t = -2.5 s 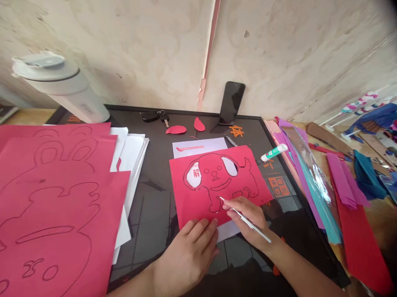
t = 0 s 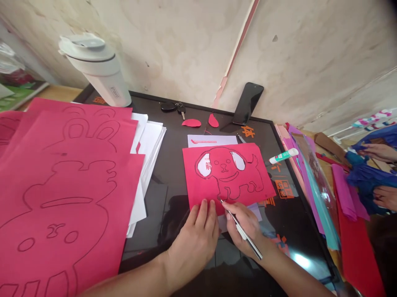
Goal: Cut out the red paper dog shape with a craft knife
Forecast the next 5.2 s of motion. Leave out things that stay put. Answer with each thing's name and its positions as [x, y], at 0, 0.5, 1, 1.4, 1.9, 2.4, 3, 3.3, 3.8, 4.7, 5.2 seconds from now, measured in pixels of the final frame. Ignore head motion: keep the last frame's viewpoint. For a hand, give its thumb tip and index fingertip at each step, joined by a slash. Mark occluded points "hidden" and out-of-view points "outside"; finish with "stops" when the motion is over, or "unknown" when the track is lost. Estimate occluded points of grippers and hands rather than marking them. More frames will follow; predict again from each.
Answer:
silver craft knife: [242, 231] [244, 232] [240, 237] [235, 243] [238, 243] [247, 235] [253, 222] [255, 219] [261, 209] [249, 206] [248, 208]
left hand: [217, 232]/[218, 216] [217, 232]/[218, 215] [214, 232]/[217, 213] [214, 232]/[217, 213] [214, 222]/[217, 211] [216, 223]/[217, 211] [216, 224]/[213, 216] [216, 223]/[214, 216] [216, 222]/[215, 211] [193, 114]/[196, 125] outside/[96, 274]
right hand: [231, 215]/[222, 204] [232, 215]/[223, 204] [230, 218]/[220, 207] [227, 221]/[215, 208] [228, 223]/[217, 211] [235, 218]/[220, 210] [238, 212]/[224, 209] [241, 210]/[227, 210] [246, 201]/[239, 193] [237, 205]/[235, 192] [238, 205]/[235, 193]

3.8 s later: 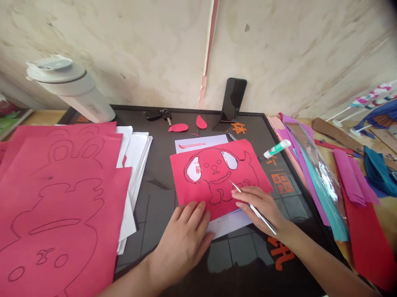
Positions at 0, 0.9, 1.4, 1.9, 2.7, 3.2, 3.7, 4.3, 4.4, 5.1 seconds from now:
red paper with dog outline: [220, 176] [225, 182] [225, 182] [225, 182] [226, 182] [222, 183] [220, 184] [219, 184] [219, 184] [222, 187]
silver craft knife: [254, 209] [245, 205] [244, 208] [245, 207] [244, 209] [254, 208] [256, 207] [230, 175] [231, 175] [248, 181]
red paper with rabbit outline: [51, 243] [51, 243] [51, 243] [2, 253] [26, 226] stops
left hand: [210, 227]/[209, 215] [164, 120]/[172, 131] outside [105, 239]/[105, 204] [200, 187]/[183, 163] [190, 190]/[179, 158] [188, 180]/[167, 156] [191, 183]/[166, 154] [191, 183]/[165, 154] [198, 193]/[181, 158]
right hand: [240, 201]/[231, 194] [232, 206]/[229, 193] [233, 206]/[229, 194] [233, 208]/[229, 196] [229, 210]/[229, 194] [236, 209]/[233, 192] [239, 204]/[236, 196] [215, 177]/[222, 170] [218, 176]/[224, 170] [232, 178]/[238, 175]

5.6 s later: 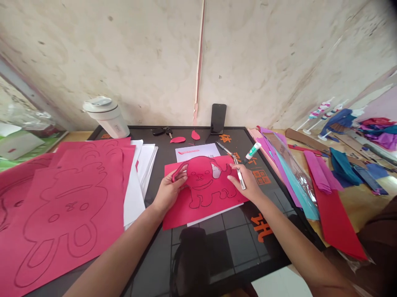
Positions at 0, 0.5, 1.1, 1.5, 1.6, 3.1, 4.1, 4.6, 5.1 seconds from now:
red paper with dog outline: [206, 186] [207, 187] [202, 187] [200, 185] [200, 185] [199, 182] [197, 183] stops
silver craft knife: [239, 173] [255, 175] [253, 176] [245, 179] [245, 180] [241, 175] [232, 194] [222, 208] [217, 213]
left hand: [190, 177]/[186, 166] [192, 180]/[187, 170] [189, 177]/[182, 174] [186, 174]/[179, 171] [186, 174]/[179, 170] [215, 234]/[214, 211] [211, 237]/[210, 215] stops
right hand: [230, 174]/[233, 168] [239, 172]/[244, 169] [237, 174]/[242, 171] [231, 183]/[235, 175] [231, 183]/[235, 176] [231, 178]/[235, 173] [223, 189]/[217, 183] [216, 199]/[207, 194] [212, 202]/[205, 203]

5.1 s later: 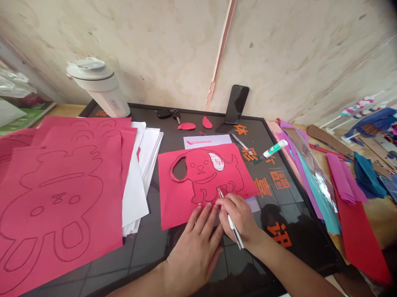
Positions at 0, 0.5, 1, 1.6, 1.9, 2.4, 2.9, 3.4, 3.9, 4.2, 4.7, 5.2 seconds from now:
red paper with dog outline: [206, 181] [205, 183] [205, 183] [203, 185] [203, 185] [201, 186] [201, 187] [200, 189] [197, 193] stops
silver craft knife: [231, 220] [232, 221] [234, 220] [236, 218] [236, 219] [236, 221] [238, 227] [243, 210] [242, 221] [237, 226] [238, 229] [237, 229]
left hand: [226, 247]/[225, 219] [222, 246]/[224, 218] [223, 246]/[224, 223] [221, 244]/[225, 220] [209, 194]/[219, 188] [212, 189]/[223, 179] [213, 189]/[222, 179] [215, 189]/[219, 178] stops
right hand: [226, 206]/[217, 206] [227, 207]/[221, 210] [228, 208]/[223, 210] [229, 205]/[224, 207] [229, 207]/[224, 209] [230, 209]/[225, 211] [232, 213]/[227, 216] [232, 204]/[230, 206] [232, 209]/[228, 210] [230, 214]/[225, 215] stops

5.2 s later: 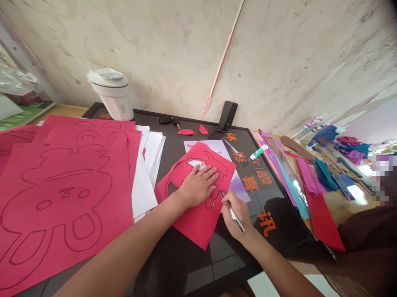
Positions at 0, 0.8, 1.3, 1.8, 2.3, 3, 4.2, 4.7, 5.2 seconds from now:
red paper with dog outline: [197, 190] [197, 189] [195, 193] [194, 204] stops
silver craft knife: [234, 214] [234, 219] [237, 209] [232, 219] [232, 225] [230, 224] [231, 229] [232, 201] [227, 203]
left hand: [215, 185]/[218, 176] [215, 185]/[219, 176] [211, 181]/[210, 170] [218, 190]/[222, 180] [217, 189]/[222, 180] [217, 188]/[222, 180] [220, 191]/[222, 180] [207, 180]/[214, 172] [206, 179]/[213, 170]
right hand: [227, 205]/[223, 206] [227, 208]/[224, 210] [228, 202]/[226, 205] [227, 209]/[223, 211] [227, 214]/[222, 215] [225, 212]/[221, 213] [226, 219]/[221, 220] [226, 192]/[224, 189] [224, 198]/[220, 191]

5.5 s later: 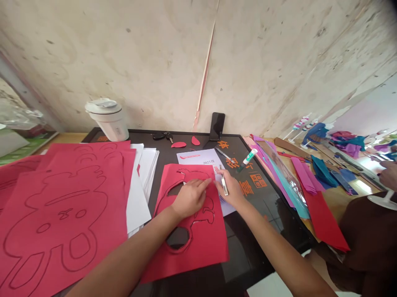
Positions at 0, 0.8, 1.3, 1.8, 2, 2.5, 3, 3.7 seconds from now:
red paper with dog outline: [189, 214] [205, 199] [206, 178] [199, 181] [199, 180] [200, 178] [197, 180] [207, 200]
silver craft knife: [223, 181] [239, 170] [242, 169] [239, 174] [240, 174] [241, 175] [239, 173] [232, 180]
left hand: [203, 192]/[212, 183] [254, 256]/[235, 228] [203, 227]/[202, 214] [204, 190]/[200, 183] [208, 197]/[200, 183] [198, 189]/[195, 181] [191, 215]/[190, 212] [221, 231]/[219, 217]
right hand: [215, 183]/[215, 175] [229, 168]/[234, 168] [233, 166]/[239, 166] [229, 175]/[234, 171] [228, 175]/[235, 170] [229, 176]/[236, 171] [228, 177]/[235, 170] [225, 179]/[227, 176]

